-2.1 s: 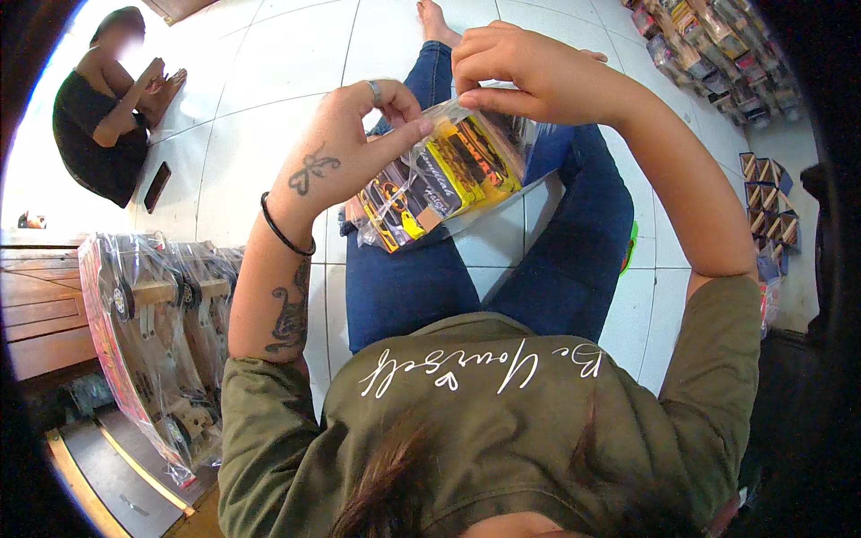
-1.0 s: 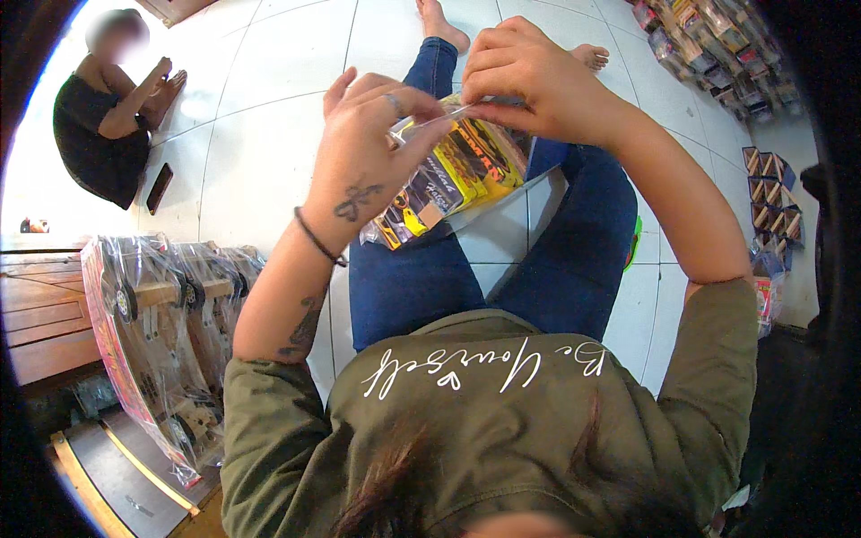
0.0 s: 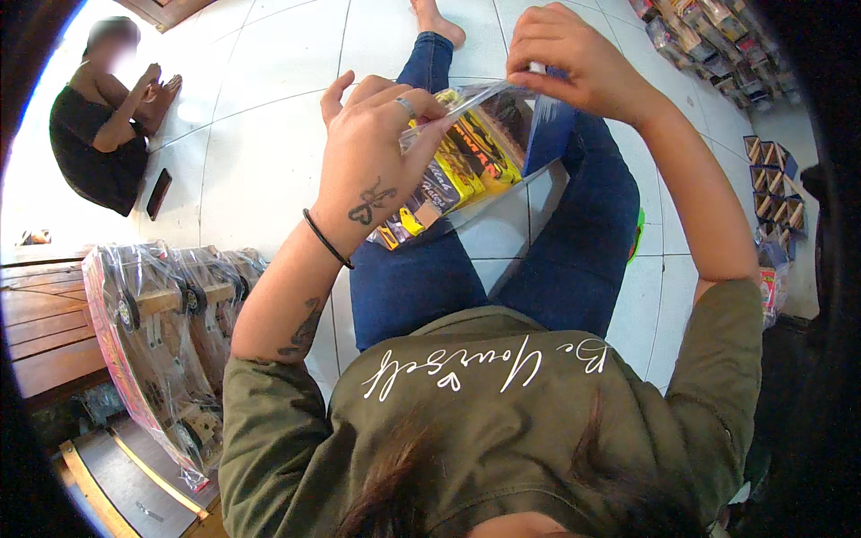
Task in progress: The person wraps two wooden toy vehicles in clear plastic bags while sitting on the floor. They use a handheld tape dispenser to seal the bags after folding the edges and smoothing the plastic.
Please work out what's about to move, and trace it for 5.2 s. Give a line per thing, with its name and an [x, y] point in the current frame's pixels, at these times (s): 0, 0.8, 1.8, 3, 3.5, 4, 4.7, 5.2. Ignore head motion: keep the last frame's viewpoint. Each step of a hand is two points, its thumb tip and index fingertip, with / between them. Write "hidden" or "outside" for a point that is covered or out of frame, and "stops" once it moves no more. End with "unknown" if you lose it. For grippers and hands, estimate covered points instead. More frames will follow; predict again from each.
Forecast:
left hand: [442, 121]/[434, 119] [448, 130]/[444, 116] [436, 152]/[427, 147] [452, 129]/[444, 119] [442, 145]/[435, 140] [461, 134]/[454, 119] [453, 121]/[447, 116] [449, 154]/[441, 152]
right hand: [506, 97]/[506, 78] [484, 127]/[479, 113] [487, 130]/[484, 110] [485, 124]/[471, 114] [499, 130]/[491, 115] [482, 135]/[472, 119] [489, 136]/[475, 124] [519, 121]/[523, 105]

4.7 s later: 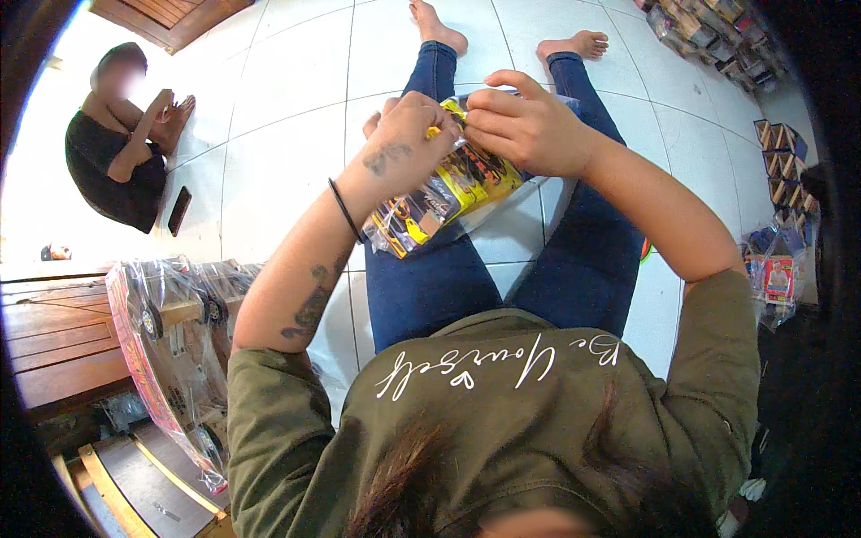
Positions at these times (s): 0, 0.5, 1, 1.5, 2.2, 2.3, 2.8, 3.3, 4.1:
yellow toy truck in clear plastic bag: [460, 182] [468, 166] [452, 176] [462, 169] [478, 166] [477, 165] [470, 175] [477, 180] [479, 177]
green and orange tape dispenser: [647, 247] [647, 247] [647, 247] [647, 247] [647, 247] [641, 238] [667, 161] [388, 150] [547, 334]
left hand: [454, 129]/[449, 125] [452, 162]/[444, 160] [415, 195]/[410, 194] [405, 204]/[401, 195] [466, 243]/[445, 174] [472, 238]/[455, 177] [478, 238]/[473, 190] [483, 232]/[475, 187] [475, 229]/[466, 195]
right hand: [489, 141]/[475, 131] [518, 124]/[521, 108] [495, 138]/[488, 123] [464, 212]/[435, 188] [608, 172]/[636, 150] [640, 219]/[673, 214] [685, 155]/[688, 146] [405, 95]/[397, 84] [589, 337]/[582, 289]

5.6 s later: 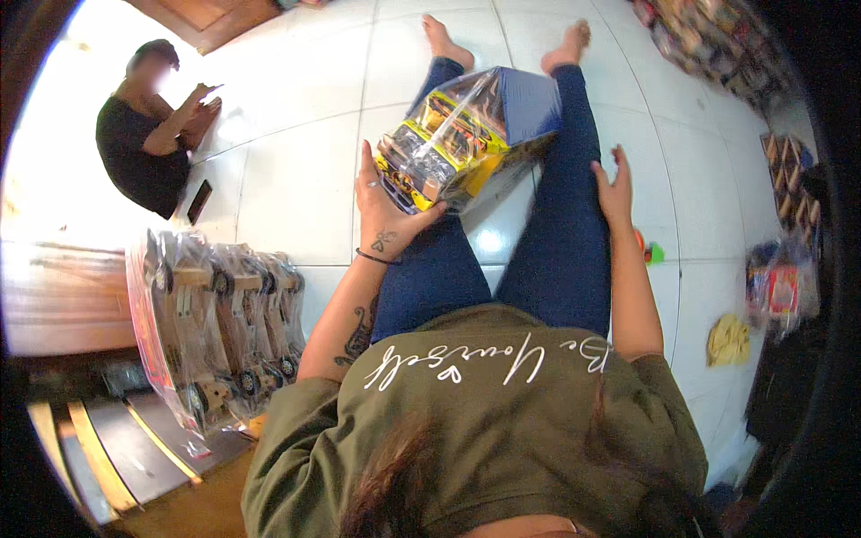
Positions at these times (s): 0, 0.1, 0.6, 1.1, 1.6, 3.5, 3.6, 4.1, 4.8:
yellow toy truck in clear plastic bag: [467, 140] [464, 132] [174, 186] [127, 309] [114, 317] stops
red and blue wooden toy truck in clear plastic bag: hidden hidden hidden hidden hidden [609, 191] [504, 179] [424, 195] [407, 209]
left hand: [444, 205]/[364, 143] [427, 185]/[352, 134] [156, 349]/[158, 306] [153, 396]/[155, 392] [162, 451]/[148, 489] [483, 66]/[498, 74] [362, 87]/[380, 100] [237, 128]/[279, 124] [205, 173]/[239, 162]
right hand: [596, 165]/[624, 149] [563, 128]/[585, 118] outside [100, 168]/[121, 145] [307, 174]/[284, 105] unknown

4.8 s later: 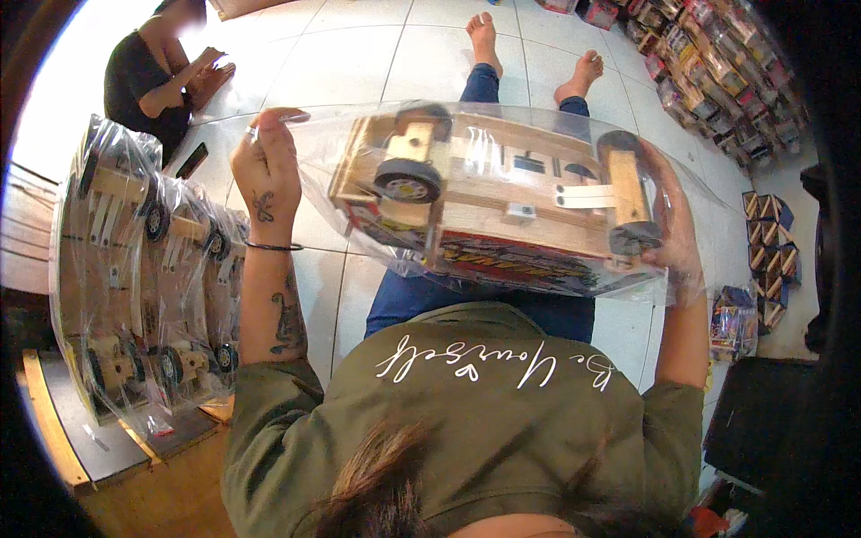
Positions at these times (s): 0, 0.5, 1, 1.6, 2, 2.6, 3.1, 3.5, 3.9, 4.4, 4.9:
red and blue wooden toy truck in clear plastic bag: [498, 202] [528, 207] [622, 132] [595, 120] [567, 147] [568, 178] [573, 195] [592, 184] [574, 197] [561, 190] [562, 194]
left hand: [264, 110]/[297, 112] [212, 103]/[264, 102] [301, 92]/[283, 83] [442, 108]/[431, 80] [347, 84]/[333, 106] [370, 77]/[364, 88] [575, 181]/[579, 157] [583, 128]/[581, 120] [579, 110]/[574, 90] [416, 123]/[418, 133] [322, 89]/[334, 72]
right hand: [636, 256]/[639, 140] [733, 219]/[678, 159] unknown

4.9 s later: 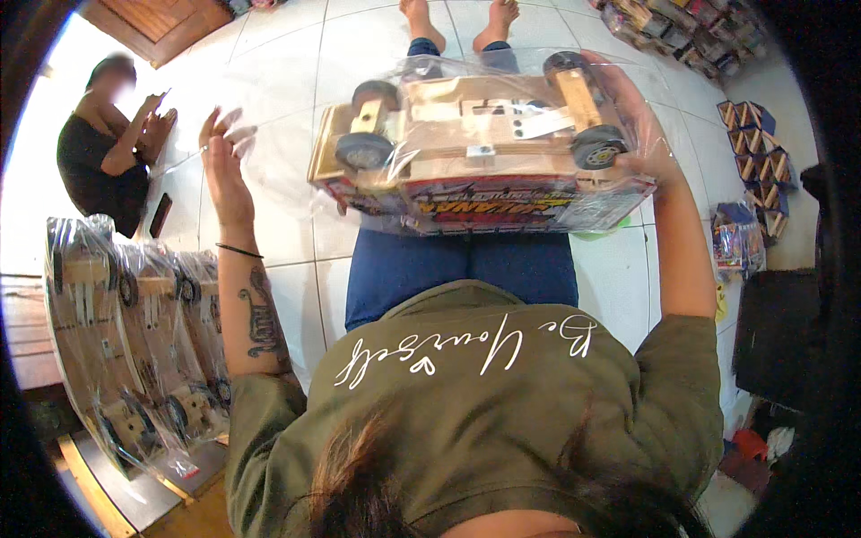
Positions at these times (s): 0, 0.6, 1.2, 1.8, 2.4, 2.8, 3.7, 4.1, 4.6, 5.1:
red and blue wooden toy truck in clear plastic bag: [478, 151] [481, 156] [524, 56] [439, 102] [399, 112] [402, 109] [466, 97] [475, 100] [461, 95] [451, 106]
left hand: [216, 130]/[228, 107] [187, 133]/[195, 131] [516, 34]/outside [286, 70]/[313, 71] [261, 121]/[292, 102] [264, 119]/[295, 98] [318, 75]/[367, 65] [353, 78]/[392, 65] [306, 77]/[329, 62] [537, 203]/[543, 120]
right hand: [613, 168]/[587, 59] [686, 76]/[663, 99] outside [483, 20]/[483, 5] [539, 96]/[497, 101] [549, 99]/[506, 105] [574, 37]/[570, 28] [598, 5]/[604, 1] outside [480, 21]/outside

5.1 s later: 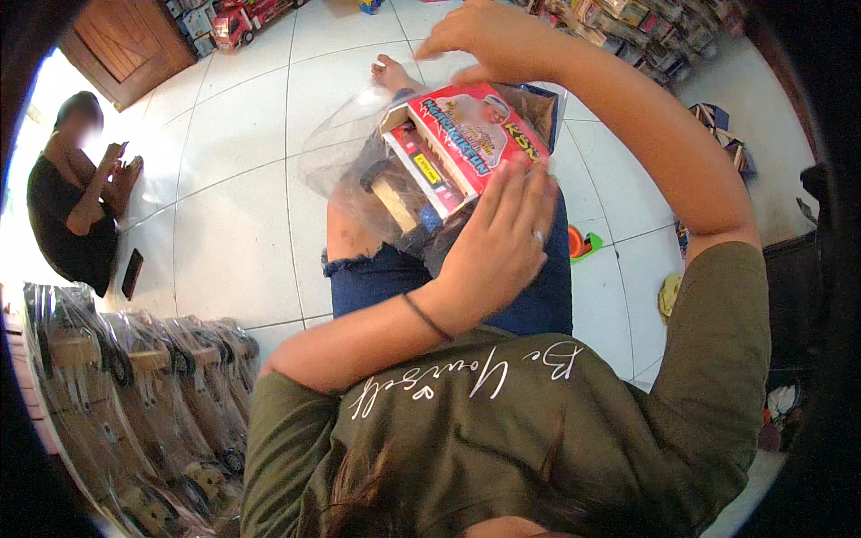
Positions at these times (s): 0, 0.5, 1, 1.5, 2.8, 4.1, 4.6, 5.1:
red and blue wooden toy truck in clear plastic bag: [451, 164] [456, 152] [456, 148] [461, 152] [448, 157] [472, 158] [419, 166] [431, 174]
green and orange tape dispenser: [581, 243] [581, 243] [581, 243] [581, 242] [478, 99] [581, 261] [607, 256] hidden
left hand: [535, 249]/[541, 175] [493, 192]/[445, 118] [511, 210]/[477, 140] [500, 201]/[487, 164] [496, 196]/[490, 172] [384, 255]/[435, 176] [459, 43]/[421, 26] [253, 135]/[257, 162]
right hand: [473, 75]/[448, 47] [508, 126]/[489, 112] [508, 165]/[495, 145] [588, 221]/[609, 240] [488, 70]/[475, 40] [587, 260]/[616, 249] [454, 223]/[479, 175] [579, 144]/[565, 134]

